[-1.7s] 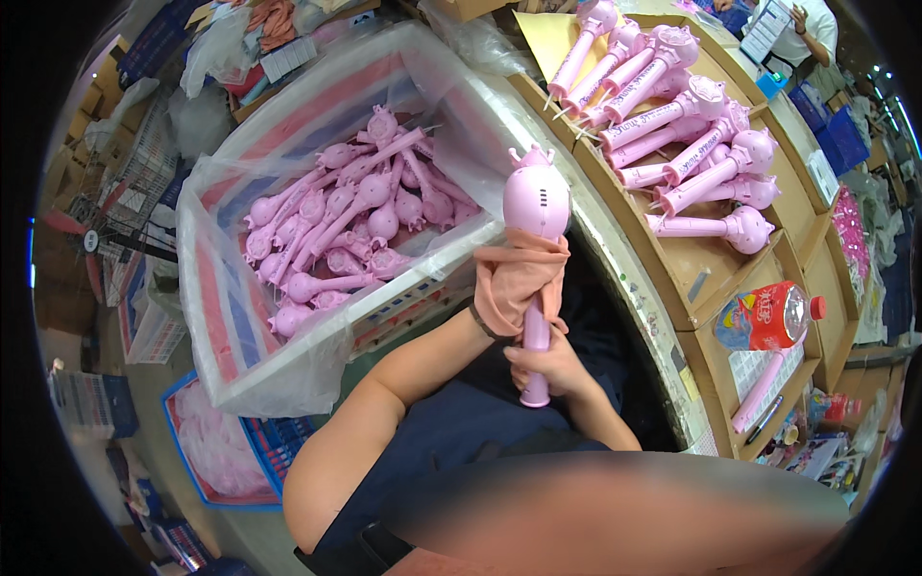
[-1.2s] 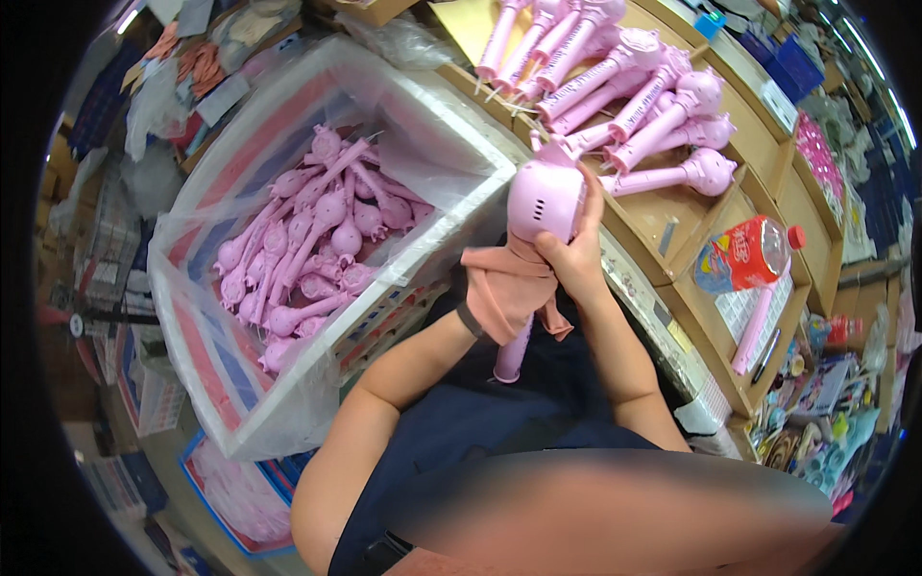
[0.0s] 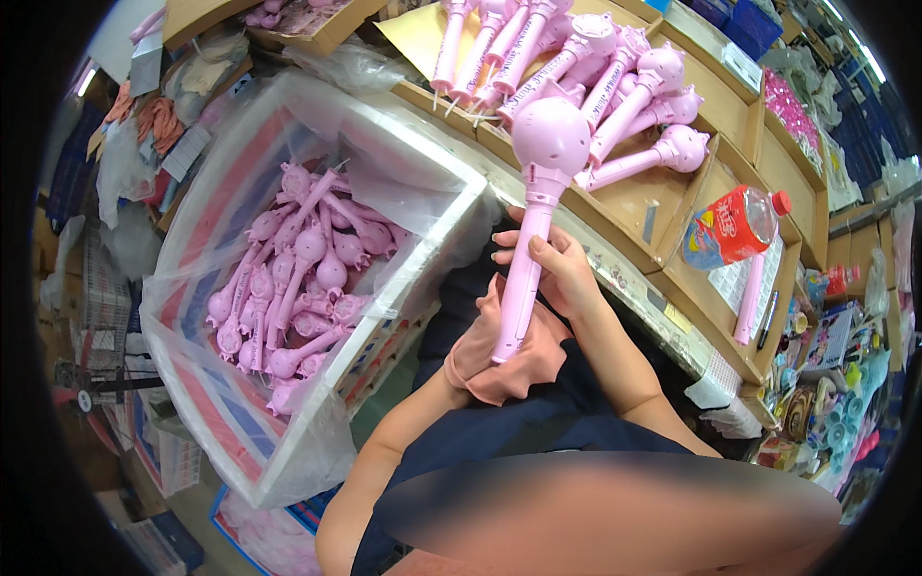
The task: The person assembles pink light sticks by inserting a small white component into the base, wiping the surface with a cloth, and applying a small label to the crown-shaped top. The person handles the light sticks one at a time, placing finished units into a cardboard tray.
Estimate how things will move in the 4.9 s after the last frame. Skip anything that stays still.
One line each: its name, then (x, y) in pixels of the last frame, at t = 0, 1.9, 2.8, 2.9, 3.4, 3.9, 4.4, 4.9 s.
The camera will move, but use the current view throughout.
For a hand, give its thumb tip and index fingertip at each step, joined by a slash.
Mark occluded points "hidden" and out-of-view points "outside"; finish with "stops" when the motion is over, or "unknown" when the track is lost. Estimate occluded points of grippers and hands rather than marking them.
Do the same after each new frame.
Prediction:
pink crown-topped light stick: hidden (312, 224) (282, 226) (258, 245) (273, 372) (291, 294) (307, 276) (291, 290)
pink light stick with white label: (753, 285) (753, 285) (753, 285) (753, 285) (753, 285) (762, 262) (703, 317) (681, 327)
salmon wiping cloth: (507, 353) (252, 378) (262, 360) (253, 356) (232, 337) (282, 259) (312, 239) (295, 235)
left hand: (517, 303)/(532, 285) (268, 348)/(254, 350) (264, 319)/(251, 323) (263, 316)/(249, 320) (261, 303)/(247, 302) (310, 254)/(290, 249) (337, 254)/(316, 244) (310, 233)/(294, 221)
right hand: (528, 242)/(512, 214) (364, 210)/(358, 198) (304, 232)/(311, 224) (294, 251)/(295, 240) (570, 250)/(572, 237) (743, 311)/(755, 309) (647, 363)/(676, 363) (624, 365)/(658, 363)

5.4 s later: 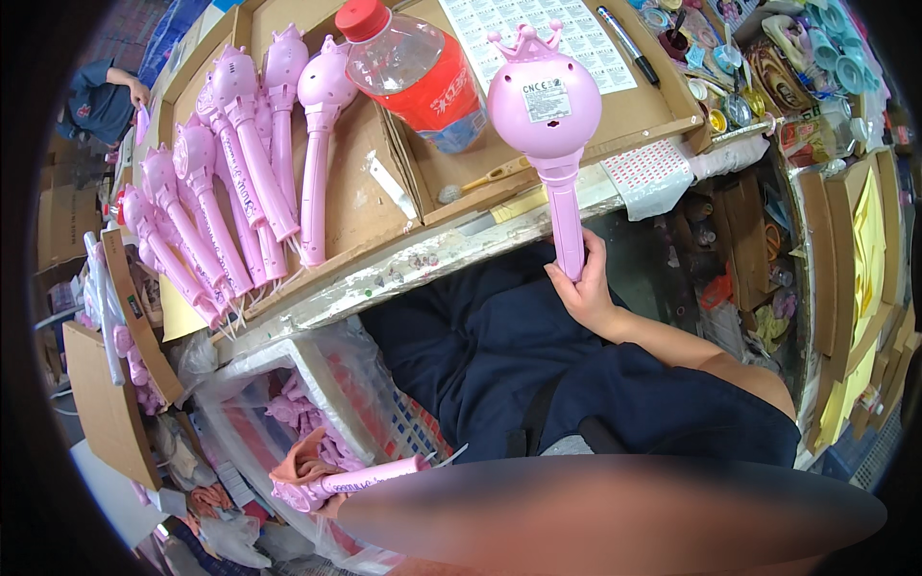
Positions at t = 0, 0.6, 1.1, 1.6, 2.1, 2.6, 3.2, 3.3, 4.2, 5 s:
pink crown-topped light stick: (341, 484) (344, 476) (350, 471) (351, 463) (389, 370) (400, 354) stops
pink light stick with white label: (558, 167) (557, 166) (558, 166) (565, 150) (424, 274) (406, 298) stops
salmon wiping cloth: (303, 462) (308, 456) (313, 453) (322, 450) (401, 333) (415, 342) (435, 355) stops
left hand: (313, 468)/(302, 469) (314, 456)/(301, 456) (308, 441)/(293, 438) (303, 453)/(293, 440) (338, 340)/(315, 318) (339, 363)/(356, 288) (433, 302)/(372, 279) (433, 300)/(367, 280) (432, 300)/(364, 275) (437, 298)/(370, 281)

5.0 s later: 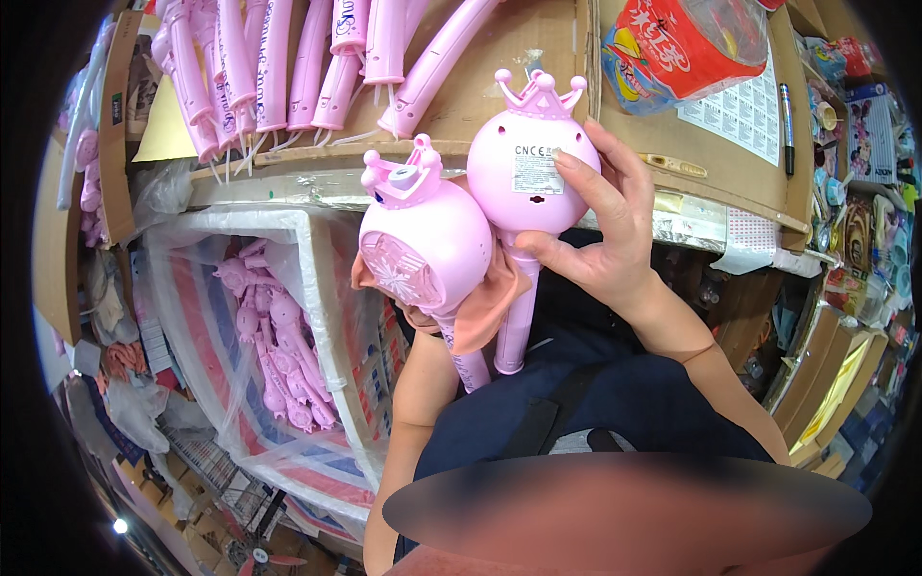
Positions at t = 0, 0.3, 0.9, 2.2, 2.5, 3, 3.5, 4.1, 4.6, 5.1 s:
pink crown-topped light stick: (441, 294) (442, 294) (444, 295) (450, 285) (441, 285) (258, 336) (274, 301) (389, 330) (439, 329) (402, 251)
pink light stick with white label: (524, 232) (525, 233) (527, 235) (533, 235) (512, 208) (881, 202) (843, 384) (843, 425) (843, 425) hidden
salmon wiping cloth: (483, 301) (484, 301) (487, 302) (486, 293) (470, 276) (284, 312) (294, 295) (381, 338) (318, 319) (342, 316)
left hand: (509, 239)/(451, 186) (506, 242)/(450, 189) (520, 248)/(457, 186) (496, 263)/(453, 188) (380, 263)/(428, 181) (281, 248)/(359, 162) (248, 251)/(308, 188) (283, 349)/(285, 325) (283, 310)/(312, 241) (269, 269)/(318, 198)
right hand: (515, 247)/(551, 161) (519, 250)/(557, 166) (522, 255)/(545, 189) (558, 294)/(597, 270) (500, 356)/(498, 297) (685, 293)/(726, 226) (848, 381)/(843, 367) (453, 379)/(443, 335) (510, 372)/(510, 345) (473, 296)/(489, 276)

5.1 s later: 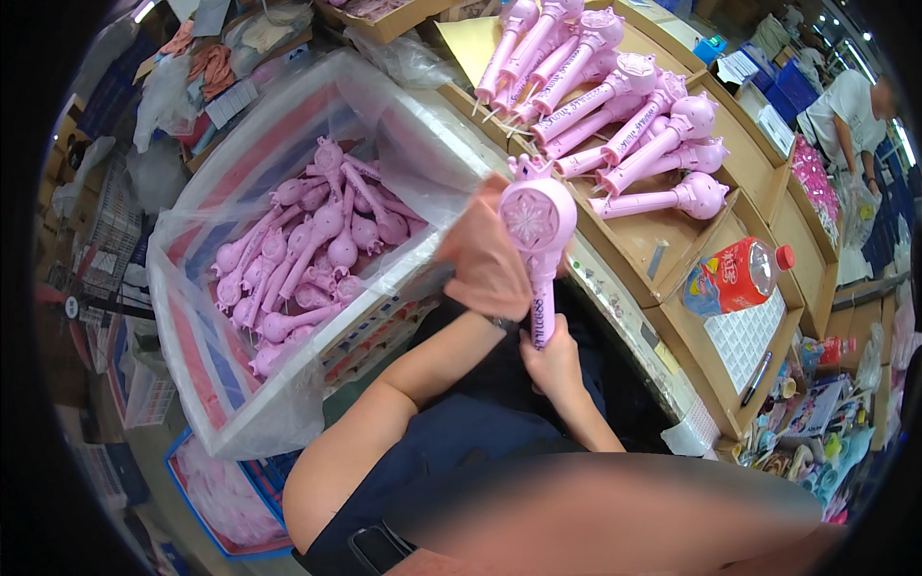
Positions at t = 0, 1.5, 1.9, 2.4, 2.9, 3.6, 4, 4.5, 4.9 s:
pink crown-topped light stick: (542, 262) (550, 334) (572, 327) (574, 331) (560, 344) (579, 355) (546, 351) (562, 312) (538, 276)
salmon wiping cloth: (483, 252) (493, 235) (499, 290) (499, 287) (495, 283) (515, 316) (509, 288) (520, 314) (520, 294)
left hand: (498, 182)/(554, 192) (504, 178)/(573, 211) (545, 256)/(595, 278) (554, 276)/(576, 286) (545, 287)/(558, 271) (552, 330)/(562, 314) (544, 277)/(562, 280) (552, 257)/(549, 230) (552, 283)/(562, 254)
right hand: (523, 334)/(543, 331) (550, 409)/(566, 395) (571, 366)/(584, 351) (582, 358)/(593, 347) (593, 346)/(605, 342) (590, 349)/(606, 345) (560, 381)/(566, 370) (541, 408)/(528, 393) (552, 389)/(532, 387)

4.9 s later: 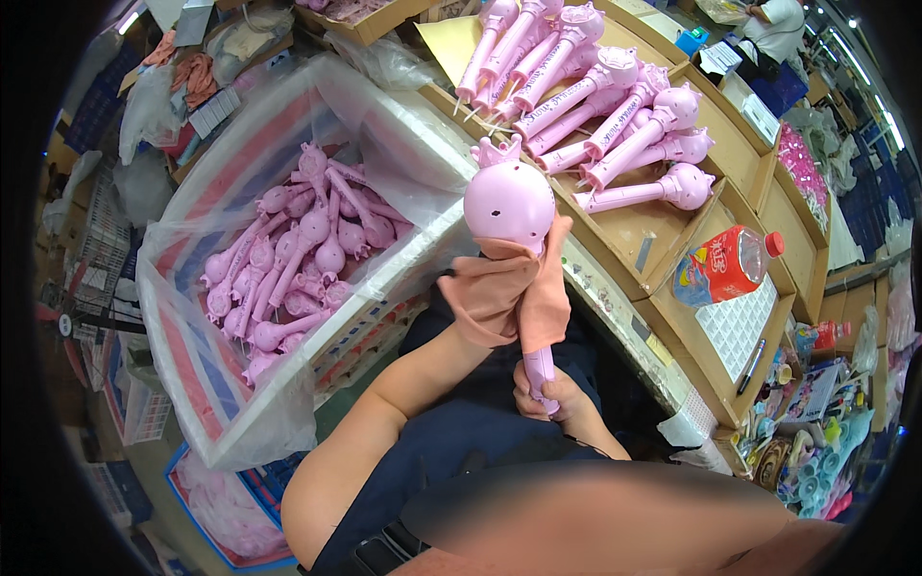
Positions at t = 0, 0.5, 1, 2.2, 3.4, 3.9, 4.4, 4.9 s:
pink crown-topped light stick: (524, 274) (537, 265) (539, 273) (620, 218) (654, 170) (667, 183) (666, 176) (516, 207)
salmon wiping cloth: (507, 292) (521, 304) (516, 311) (499, 327) (336, 210) (282, 349) (309, 246) (309, 246)
left hand: (539, 280)/(548, 250) (564, 290)/(565, 278) (558, 293)/(556, 277) (564, 328)/(569, 310) (346, 208)/(353, 193) (290, 323)/(286, 323) (341, 235)/(356, 233) (539, 207)/(540, 198)
right hand: (544, 386)/(524, 385) (580, 375)/(551, 388) (551, 382)/(529, 376) (647, 220)/(603, 201) (628, 171)/(668, 168) (655, 174)/(679, 170) (622, 211)/(667, 188) (713, 324)/(711, 316)

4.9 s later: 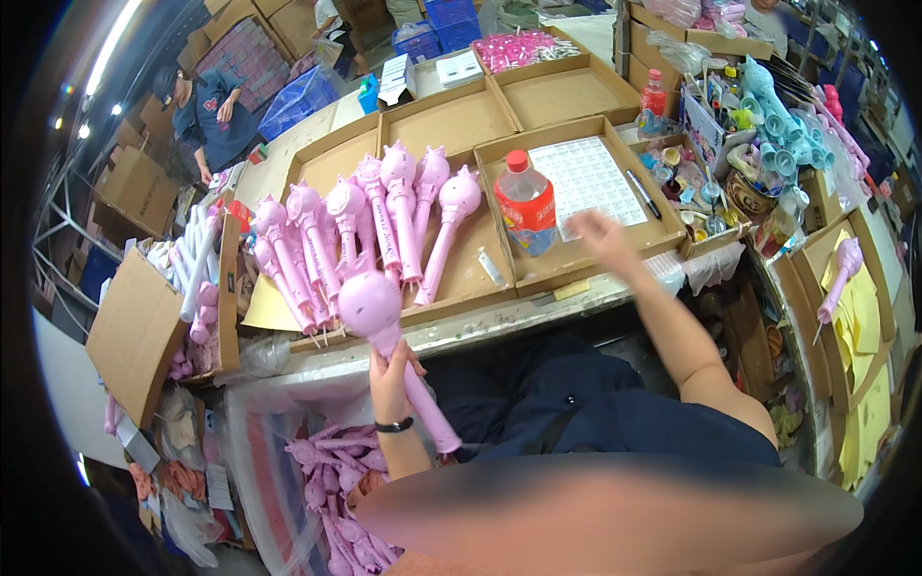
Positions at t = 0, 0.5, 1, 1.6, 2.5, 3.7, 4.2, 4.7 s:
pink crown-topped light stick: (395, 356) (413, 228) (421, 274) stops
plastic bottle with red label: (526, 206) (526, 206) (528, 195) (500, 163) (491, 177) stops
white label sheets: (583, 184) (578, 192) (587, 160) (677, 224) (549, 331) (570, 295) (536, 331) (540, 344)
left hand: (402, 342)/(399, 334) (433, 236)/(400, 206) (553, 208)/(494, 171) (517, 174)/(473, 138) (507, 353)/(518, 337) (504, 309)/(505, 293) (479, 336)/(482, 312) (453, 335)/(461, 321)
right hand: (568, 236)/(564, 233) (590, 177)/(604, 164) (613, 137)/(616, 133) (718, 225)/(709, 218) (595, 296)/(594, 285) (615, 238)/(599, 220) (602, 277)/(586, 278) (590, 326)/(588, 327)

